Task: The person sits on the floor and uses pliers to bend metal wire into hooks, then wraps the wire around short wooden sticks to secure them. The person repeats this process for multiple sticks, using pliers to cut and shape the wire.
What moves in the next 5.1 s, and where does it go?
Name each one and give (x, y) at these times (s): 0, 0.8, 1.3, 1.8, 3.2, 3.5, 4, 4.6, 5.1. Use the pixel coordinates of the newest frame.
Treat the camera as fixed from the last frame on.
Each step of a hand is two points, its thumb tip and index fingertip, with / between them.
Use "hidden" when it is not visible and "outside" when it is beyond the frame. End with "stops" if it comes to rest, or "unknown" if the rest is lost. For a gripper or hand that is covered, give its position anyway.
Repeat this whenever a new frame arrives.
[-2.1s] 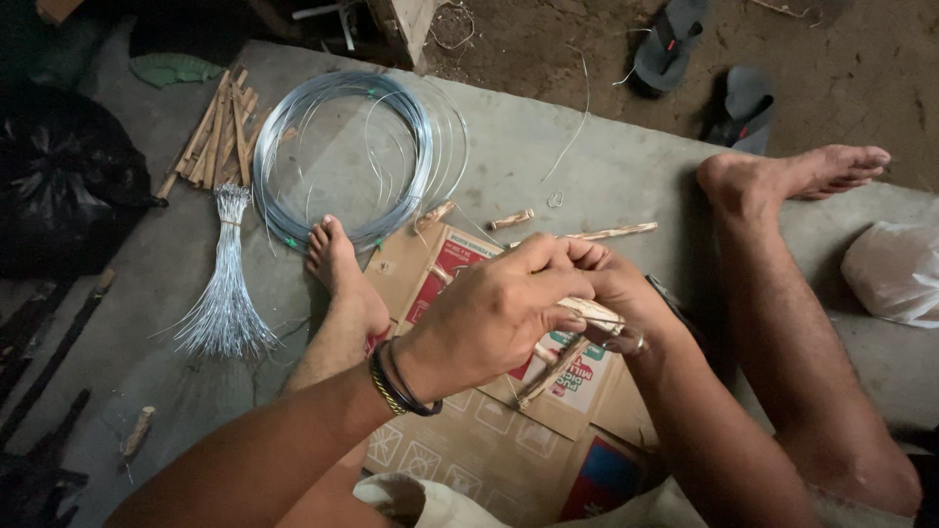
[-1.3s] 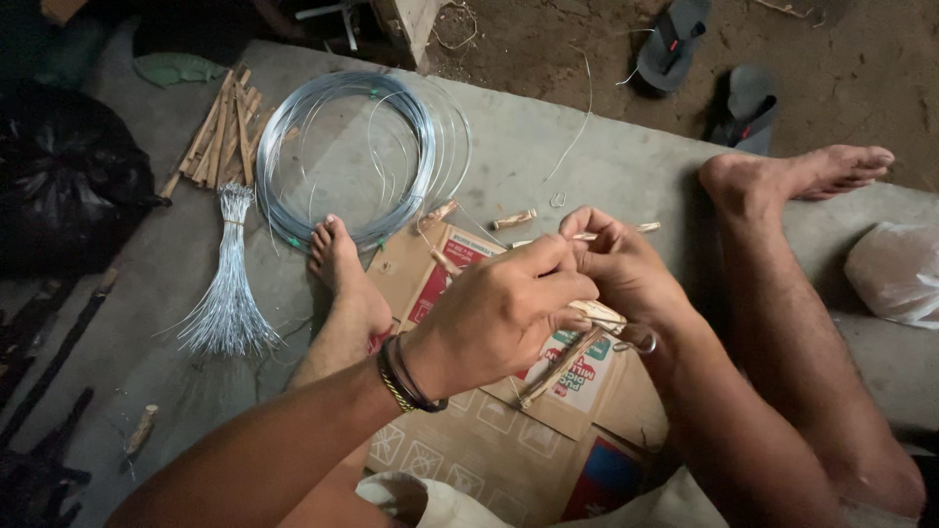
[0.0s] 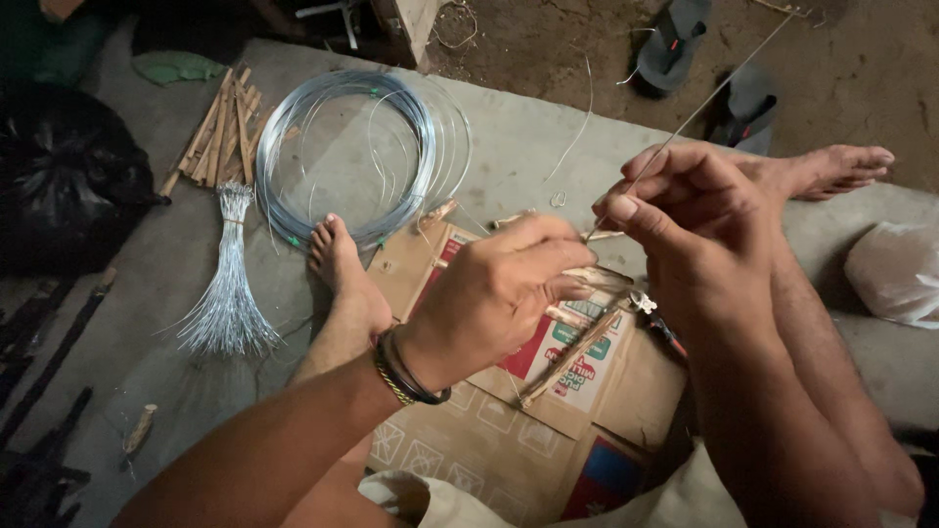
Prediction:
short pale wooden stick: (594, 277) (589, 278) (584, 269) (577, 264) (559, 241) (553, 237) (546, 236) (545, 245) (495, 216)
wire bent into a hook: (596, 232) (624, 294) (649, 270) (635, 273) (608, 215) (609, 209) (598, 211) (610, 220) (529, 186)
long mottled wooden stick: (566, 317) (566, 350) (582, 334) (562, 350) (554, 350) (562, 342) (546, 350) (554, 328) (487, 314)
left hand: (562, 280)/(590, 258) (590, 287)/(596, 256) (593, 281)/(591, 261) (596, 273)/(598, 202) (570, 247)/(581, 226) (570, 244)/(581, 224) (563, 239)/(570, 219) (568, 251)/(563, 227) (500, 217)/(497, 207)
right hand: (623, 203)/(642, 170) (602, 202)/(608, 185) (633, 212)/(653, 206) (631, 217)/(643, 220) (625, 249)/(627, 223) (624, 254)/(623, 236) (574, 290)/(581, 274) (585, 297)/(598, 265) (680, 283)/(684, 265)

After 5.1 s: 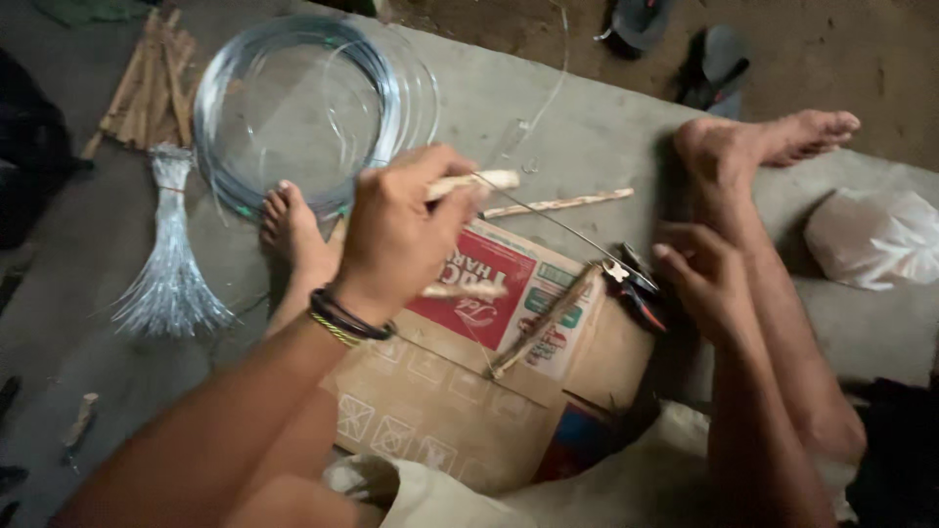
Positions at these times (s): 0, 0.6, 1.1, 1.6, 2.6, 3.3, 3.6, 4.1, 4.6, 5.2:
short pale wooden stick: (469, 183) (467, 185) (500, 213) (527, 242) (512, 313) (507, 359) (506, 362) (501, 358) stops
wire bent into a hook: (506, 150) (497, 137) (531, 146) (561, 172) (531, 282) hidden hidden hidden hidden hidden
long mottled wooden stick: (464, 292) (478, 294) (461, 315) (511, 390) (461, 425) (477, 442) stops
orange and black wire cutters: (634, 289) (633, 277) (663, 267) (622, 246) (549, 297) (544, 345) (543, 350) (546, 346) (547, 344) (554, 349)
left hand: (475, 184)/(471, 172) (475, 186)/(468, 181) (510, 213)/(503, 210) (543, 239)/(533, 244) (509, 309)/(498, 315) (505, 347)/(504, 345) (501, 348)/(501, 349) (495, 347)/(496, 348) (495, 346)/(496, 347) (490, 346)/(492, 337)
right hand: (654, 249)/(657, 231) (635, 311)/(649, 292) (651, 304)/(651, 275) (626, 262)/(635, 214) (559, 322)/(557, 282) (538, 379)/(542, 353) (536, 378)/(535, 352) (536, 371)/(530, 348) (536, 365)/(531, 344) (552, 364)/(540, 338)

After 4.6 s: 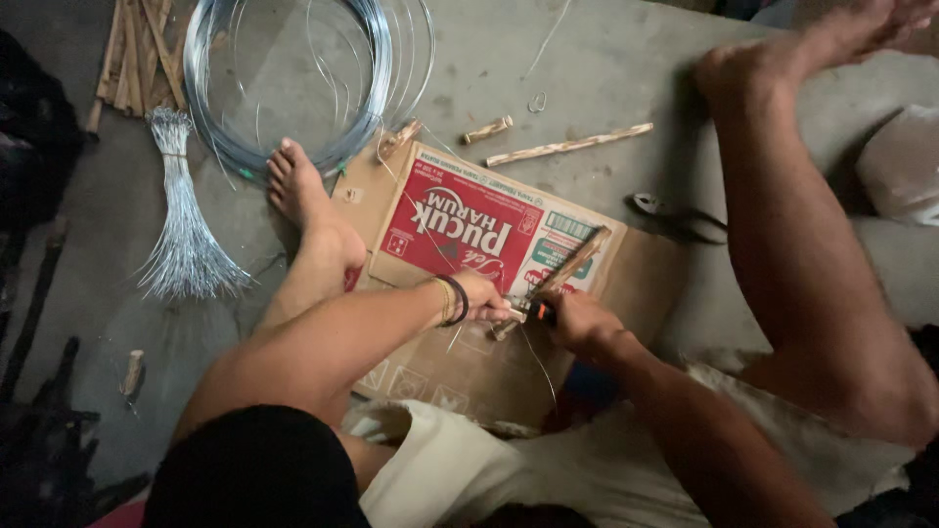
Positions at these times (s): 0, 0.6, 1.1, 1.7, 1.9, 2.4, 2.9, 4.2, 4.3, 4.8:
short pale wooden stick: (512, 312) (503, 312) (501, 238) (499, 251) (495, 240) (497, 255) (514, 295) (539, 336) (536, 339) (534, 347)
wire bent into a hook: hidden hidden (528, 188) (513, 200) (503, 182) (536, 205) (557, 243) (598, 290) (597, 292) (608, 308)
long mottled wooden stick: (502, 427) (502, 427) (468, 358) (595, 308) (471, 392) (512, 308) (489, 373) (427, 408) (435, 403) (440, 405)
orange and black wire cutters: (538, 309) (549, 314) (628, 288) (619, 306) (578, 356) (559, 369) stops
gray metal pliers: (663, 210) (663, 210) (663, 210) (663, 210) (663, 210) (653, 224) (675, 217) (581, 312) (579, 315) (551, 338)
left hand: (506, 302)/(507, 303) (499, 304)/(501, 295) (502, 247)/(496, 242) (506, 265)/(505, 245) (497, 250)/(500, 240) (498, 268)/(498, 247) (514, 306)/(512, 300) (540, 353)/(536, 340) (539, 354)/(536, 342) (542, 366)/(535, 355)
right hand: (544, 323)/(539, 301) (562, 321)/(550, 295) (604, 282)/(614, 263) (617, 301)/(634, 276) (590, 351)/(595, 323) (682, 250)/(680, 212) (686, 234)/(697, 224) (678, 227)/(637, 183) (679, 229)/(635, 185) (661, 245)/(620, 204)

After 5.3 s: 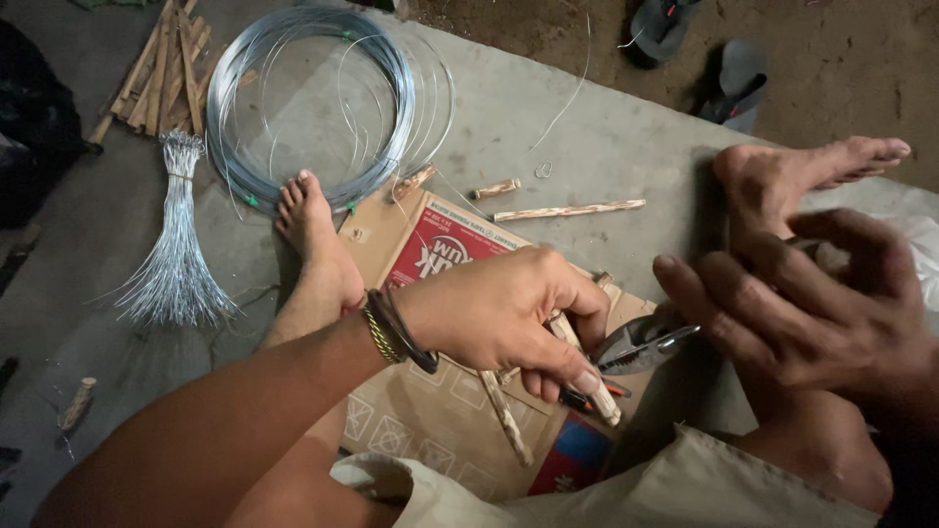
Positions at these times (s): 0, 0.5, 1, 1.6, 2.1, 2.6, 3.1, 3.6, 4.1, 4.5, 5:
short pale wooden stick: (581, 364) (577, 369) (588, 346) (621, 258) (629, 253) (623, 246) (530, 194) (466, 161) (474, 160) (474, 160) (492, 181)
wire bent into a hook: (660, 342) (661, 351) (658, 309) (694, 280) (699, 302) (685, 307) (554, 158) (452, 100) (442, 96) (439, 102) (452, 139)
long mottled wooden stick: (505, 415) (464, 416) (493, 412) (452, 188) (415, 289) (457, 203) (490, 312) (487, 276) (478, 291) stops
gray metal pliers: (646, 340) (642, 346) (653, 313) (715, 343) (689, 348) (694, 343) (685, 291) (492, 298) (485, 310) (495, 308) (492, 306)
left hand: (594, 385)/(578, 372) (588, 384)/(577, 377) (601, 361)/(592, 355) (594, 284)/(614, 273) (598, 288)/(611, 277) (596, 285)/(610, 271) (540, 198)/(524, 202) (472, 166)/(460, 163) (465, 156)/(451, 161) (460, 154)/(448, 152) (479, 186)/(477, 171)
right hand: (718, 288)/(666, 265) (724, 297)/(681, 278) (737, 281)/(680, 235) (718, 381)/(679, 386) (683, 378)/(632, 409) (679, 372)/(637, 410) (623, 319)/(604, 336) (516, 319)/(495, 271) (509, 343)/(482, 291) (513, 348)/(486, 290) (511, 351)/(484, 289)

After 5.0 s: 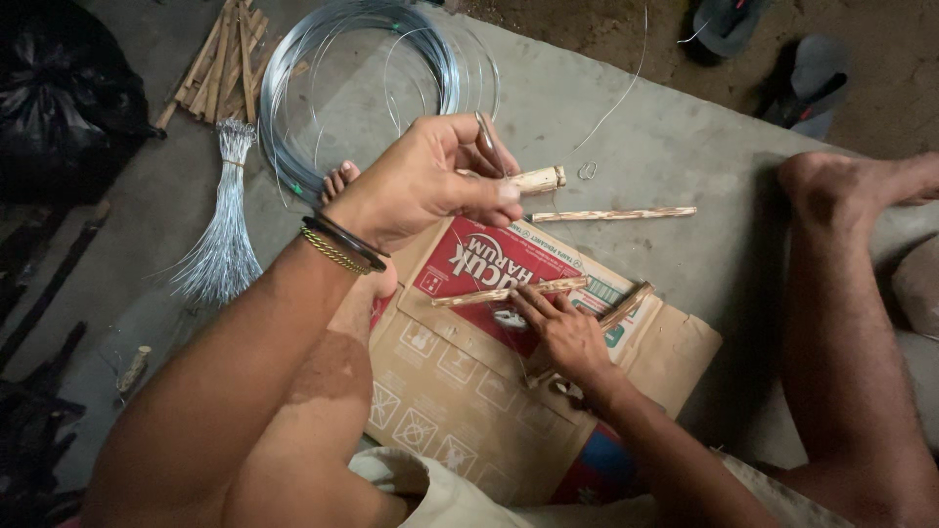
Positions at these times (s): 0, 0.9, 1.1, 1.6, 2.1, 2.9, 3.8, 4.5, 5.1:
short pale wooden stick: (525, 183) (509, 192) (515, 197) (527, 187) (555, 192) (546, 224) (599, 218) (627, 215) (658, 239)
wire bent into a hook: (487, 139) (478, 164) (482, 167) (524, 157) (555, 165) (607, 233) (604, 258) (635, 277) (656, 308)
long mottled wooden stick: (509, 292) (509, 292) (509, 292) (509, 292) (502, 287) (561, 288) (559, 278) (467, 250) (486, 239)
gray metal pliers: (512, 315) (511, 312) (512, 314) (512, 313) (589, 290) (637, 270) (641, 285) (643, 283) (666, 311)
left hand: (512, 189)/(511, 173) (492, 187)/(503, 174) (496, 193)/(508, 181) (504, 187)/(520, 174) (530, 196)/(544, 186) (569, 248)/(590, 242) (574, 226)/(588, 216) (607, 231)/(618, 217) (637, 261)/(642, 252)
right hand: (539, 355)/(516, 290) (541, 352)/(517, 288) (542, 339)/(515, 282) (537, 366)/(515, 284) (583, 330)/(569, 322) (710, 316)/(674, 272) (667, 329)/(655, 306) (640, 329)/(616, 318) (662, 360)/(655, 379)

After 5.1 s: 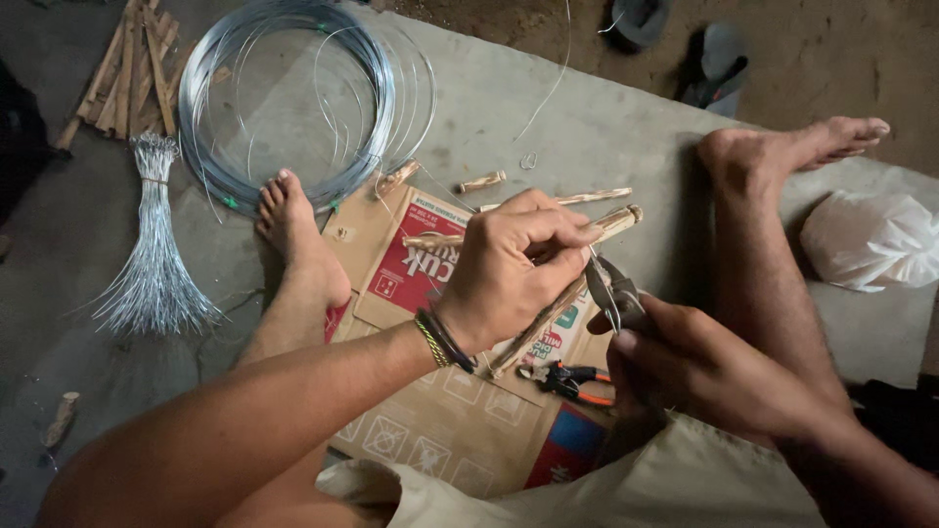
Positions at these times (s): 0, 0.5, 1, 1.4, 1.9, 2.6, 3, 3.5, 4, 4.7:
short pale wooden stick: (602, 227) (606, 233) (605, 244) (602, 258) (595, 272) (598, 271) (601, 275) (605, 279) (603, 278) (601, 286)
wire bent into a hook: (606, 293) (612, 301) (605, 311) (599, 323) (589, 337) (579, 333) (582, 337) (599, 348) stops
long mottled wooden stick: (437, 241) (442, 225) (435, 248) (444, 254) (440, 250) (452, 259) (460, 254) (475, 250) (447, 257) (447, 275)
gray metal pliers: (616, 295) (618, 301) (616, 313) (610, 319) (604, 336) (597, 329) (598, 334) (606, 344) stops
left hand: (584, 250)/(588, 241) (585, 255)/(594, 247) (590, 263)/(596, 247) (594, 277)/(606, 243) (582, 290)/(593, 283) (591, 281)/(592, 268) (590, 287)/(593, 270) (592, 297)/(601, 278) (595, 299)/(616, 286) (598, 297)/(609, 296)
right hand: (616, 342)/(612, 360) (618, 341)/(623, 356) (615, 349)/(617, 365) (612, 358)/(611, 363) (605, 373)/(602, 370) (593, 366)/(587, 357) (590, 369)/(599, 370) (597, 375)/(581, 374) (601, 382)/(590, 395) (599, 388)/(588, 396)

